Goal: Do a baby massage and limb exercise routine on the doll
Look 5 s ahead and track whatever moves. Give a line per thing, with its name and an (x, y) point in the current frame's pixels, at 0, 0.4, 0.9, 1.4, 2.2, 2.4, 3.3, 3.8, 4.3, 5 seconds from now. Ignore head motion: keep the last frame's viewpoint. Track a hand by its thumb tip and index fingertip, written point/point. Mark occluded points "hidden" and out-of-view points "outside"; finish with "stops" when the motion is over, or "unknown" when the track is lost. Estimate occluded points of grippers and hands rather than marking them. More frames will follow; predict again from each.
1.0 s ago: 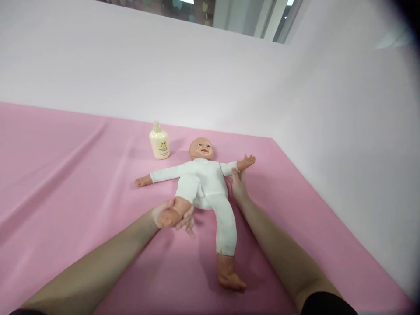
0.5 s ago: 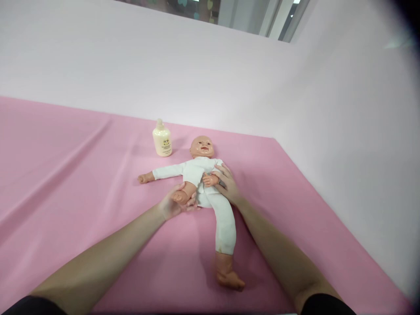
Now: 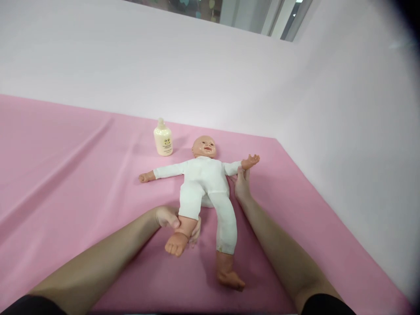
left hand: (176, 227)/(191, 236) (170, 215)/(182, 231) (188, 181)/(190, 196) (166, 257)/(182, 254) (189, 189)/(197, 200) (182, 208)/(196, 221) (188, 183)/(192, 196) (189, 196)/(196, 210) (175, 236)/(189, 245) (190, 184)/(196, 199)

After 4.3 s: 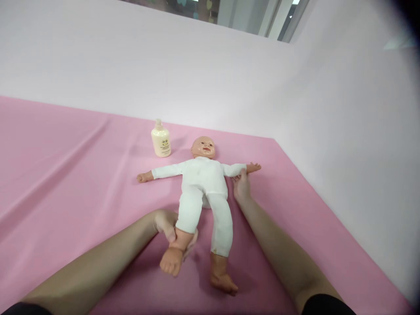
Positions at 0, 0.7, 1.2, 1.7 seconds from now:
left hand: (172, 238)/(186, 247) (187, 185)/(194, 200) (182, 250)/(196, 248) (184, 191)/(189, 205)
right hand: (242, 168)/(249, 161) (215, 182)/(212, 174) (245, 168)/(240, 162) (234, 170)/(240, 158)

